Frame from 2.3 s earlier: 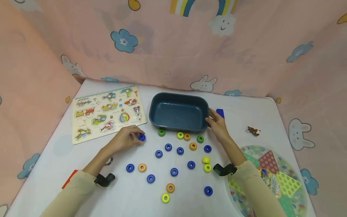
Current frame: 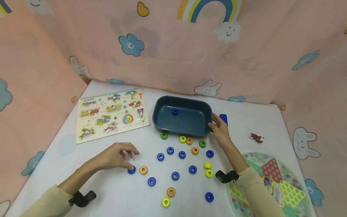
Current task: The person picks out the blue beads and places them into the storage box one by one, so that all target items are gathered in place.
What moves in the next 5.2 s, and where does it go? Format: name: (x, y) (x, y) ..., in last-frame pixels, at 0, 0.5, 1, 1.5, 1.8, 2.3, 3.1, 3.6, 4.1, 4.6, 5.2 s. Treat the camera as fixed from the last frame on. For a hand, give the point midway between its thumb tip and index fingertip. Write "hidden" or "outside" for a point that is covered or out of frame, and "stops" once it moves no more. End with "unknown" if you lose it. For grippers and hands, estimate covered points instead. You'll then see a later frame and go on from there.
blue ring bead: (131, 170) (131, 171) (144, 144) (173, 114) (183, 109) (184, 112) stops
blue ring bead: (160, 157) (160, 157) (160, 157) (160, 157) (160, 157) (160, 157) (160, 157) (160, 157) (166, 148) (182, 114) (193, 111)
left hand: (137, 162) (132, 172) (145, 147) (173, 117) (184, 110) (184, 113) (168, 142) (163, 160) (168, 150) (183, 117) (193, 113)

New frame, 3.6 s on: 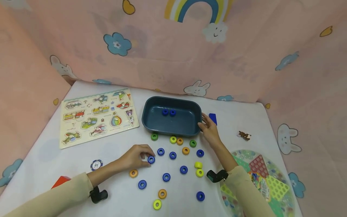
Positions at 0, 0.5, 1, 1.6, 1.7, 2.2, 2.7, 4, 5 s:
blue ring bead: (151, 159) (156, 149) (172, 115) (183, 111) (183, 112) (182, 116) stops
blue ring bead: (160, 152) (160, 152) (160, 152) (160, 152) (160, 152) (160, 152) (160, 152) (164, 142) (191, 114)
left hand: (154, 162) (159, 152) (173, 118) (184, 113) (184, 114) (183, 114) (172, 129) (165, 143) (192, 115)

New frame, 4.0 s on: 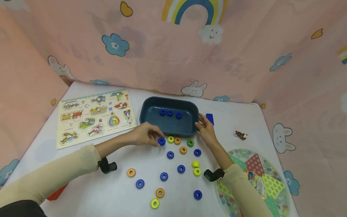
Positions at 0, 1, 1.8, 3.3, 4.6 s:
blue ring bead: (162, 141) (189, 114) (187, 117) stops
blue ring bead: (170, 155) (170, 155) (170, 155) (169, 132) (172, 119)
left hand: (163, 143) (189, 115) (180, 124) (170, 134) (153, 103)

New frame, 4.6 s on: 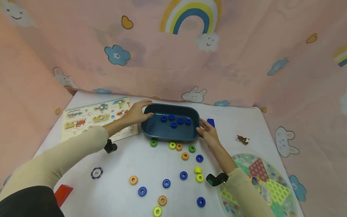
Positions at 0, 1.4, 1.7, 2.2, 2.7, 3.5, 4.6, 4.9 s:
blue ring bead: (142, 191) (140, 194) (140, 194) (153, 145) (158, 120) (156, 123) stops
blue ring bead: (166, 183) (166, 183) (166, 183) (166, 183) (166, 183) (166, 183) (166, 186) (166, 165)
left hand: (154, 109) (145, 115) stops
right hand: (199, 123) (139, 198) (139, 197) (153, 148) (159, 121) (162, 123) (164, 187) (166, 166)

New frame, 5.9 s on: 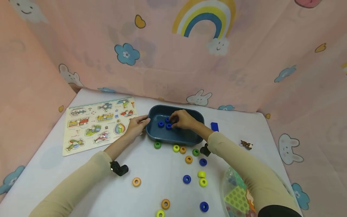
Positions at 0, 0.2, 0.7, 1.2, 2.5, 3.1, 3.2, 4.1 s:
blue ring bead: (187, 179) (187, 179) (187, 179) (187, 181) (190, 131) (187, 133) stops
right hand: (171, 124) (174, 123) (184, 140) (187, 183) (190, 133) (188, 131) (189, 131) (203, 163)

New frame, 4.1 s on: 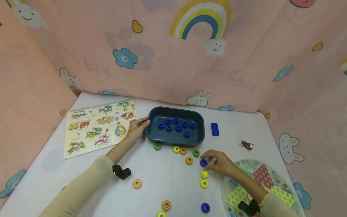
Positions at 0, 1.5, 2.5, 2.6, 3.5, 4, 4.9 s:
blue ring bead: (204, 163) (168, 126) (163, 132) stops
blue ring bead: (205, 207) (205, 207) (205, 207) (205, 207) (205, 206) (204, 203) (181, 126)
right hand: (203, 164) (169, 129) (181, 133) (185, 139) (203, 208) (202, 205) (180, 128)

